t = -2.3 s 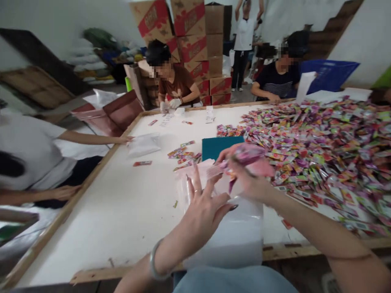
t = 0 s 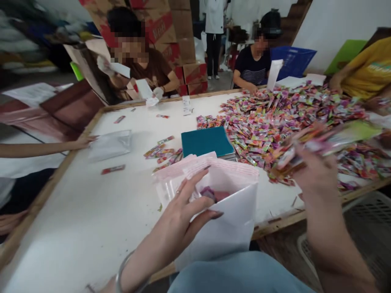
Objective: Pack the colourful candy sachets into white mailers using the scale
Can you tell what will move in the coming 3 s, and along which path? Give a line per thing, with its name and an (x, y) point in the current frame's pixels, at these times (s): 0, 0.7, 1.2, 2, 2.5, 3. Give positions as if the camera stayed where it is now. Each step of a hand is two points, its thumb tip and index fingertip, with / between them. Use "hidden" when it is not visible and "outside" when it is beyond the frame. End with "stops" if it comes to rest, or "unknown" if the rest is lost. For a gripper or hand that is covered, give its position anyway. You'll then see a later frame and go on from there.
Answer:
white bubble mailer: (220, 216) (219, 217) (214, 206) (212, 206) (214, 210) (212, 221)
handful of green and orange sachets: (321, 145) (204, 187) (206, 189) (206, 188) (205, 190) (212, 193)
handful of colourful sachets: hidden hidden hidden (250, 176) (278, 161) hidden
left hand: (211, 209)/(213, 211) (208, 209)/(215, 212) (193, 211)/(194, 217) (190, 209)/(193, 213) (189, 210)/(193, 214) (204, 210)/(208, 213)
right hand: (284, 151)/(288, 145) (215, 192)/(220, 194) (251, 149)/(260, 155) (255, 183)/(259, 182) (271, 167)/(275, 161) unknown

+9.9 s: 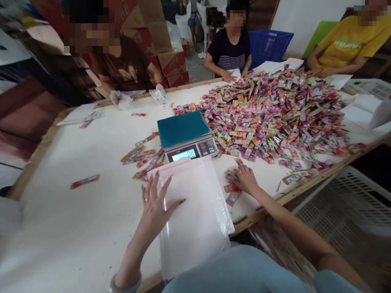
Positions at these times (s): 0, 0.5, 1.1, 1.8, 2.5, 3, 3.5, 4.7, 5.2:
white bubble mailer: (192, 218) (192, 218) (198, 216) (196, 220) (197, 239) (196, 218) (193, 216) (193, 226) (201, 232)
handful of colourful sachets: (233, 183) (233, 183) (238, 178) (236, 211) (191, 185) hidden hidden hidden hidden
handful of green and purple sachets: hidden hidden hidden hidden hidden (235, 147) (240, 177) hidden (178, 201)
left hand: (179, 197)/(172, 179) (183, 190)/(176, 175) (184, 190)/(178, 179) (177, 186)/(179, 189) (195, 212)/(202, 209) (164, 214)/(170, 220) (161, 207)/(167, 209) (177, 211)/(181, 213) (183, 227)/(190, 223)
right hand: (232, 180)/(234, 173) (229, 181)/(233, 172) (237, 173)/(237, 170) (243, 214)/(235, 206) (187, 210)/(183, 196) (235, 143)/(244, 138) (243, 183)/(250, 166) unknown

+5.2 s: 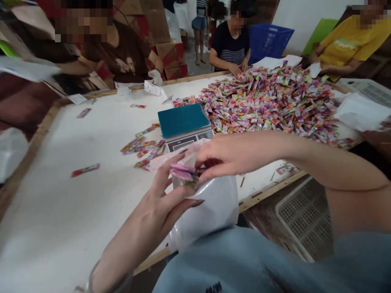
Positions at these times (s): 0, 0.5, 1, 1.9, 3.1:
white bubble mailer: (205, 202) (200, 196) (198, 198) (198, 198) (193, 198)
handful of green and purple sachets: (186, 173) (192, 183) (191, 180) (181, 184) (174, 184)
left hand: (189, 198)/(195, 195) (190, 205)/(192, 204) (189, 200)/(192, 199) (171, 204)/(175, 205) (164, 201)/(170, 203)
right hand: (208, 182)/(214, 173) (240, 151)/(242, 153) (242, 146)/(249, 146) (225, 155)/(220, 145) (235, 170)/(237, 160)

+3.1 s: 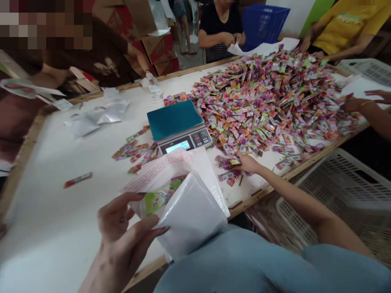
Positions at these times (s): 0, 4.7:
right hand: (232, 168)/(234, 157) (146, 237)/(132, 247)

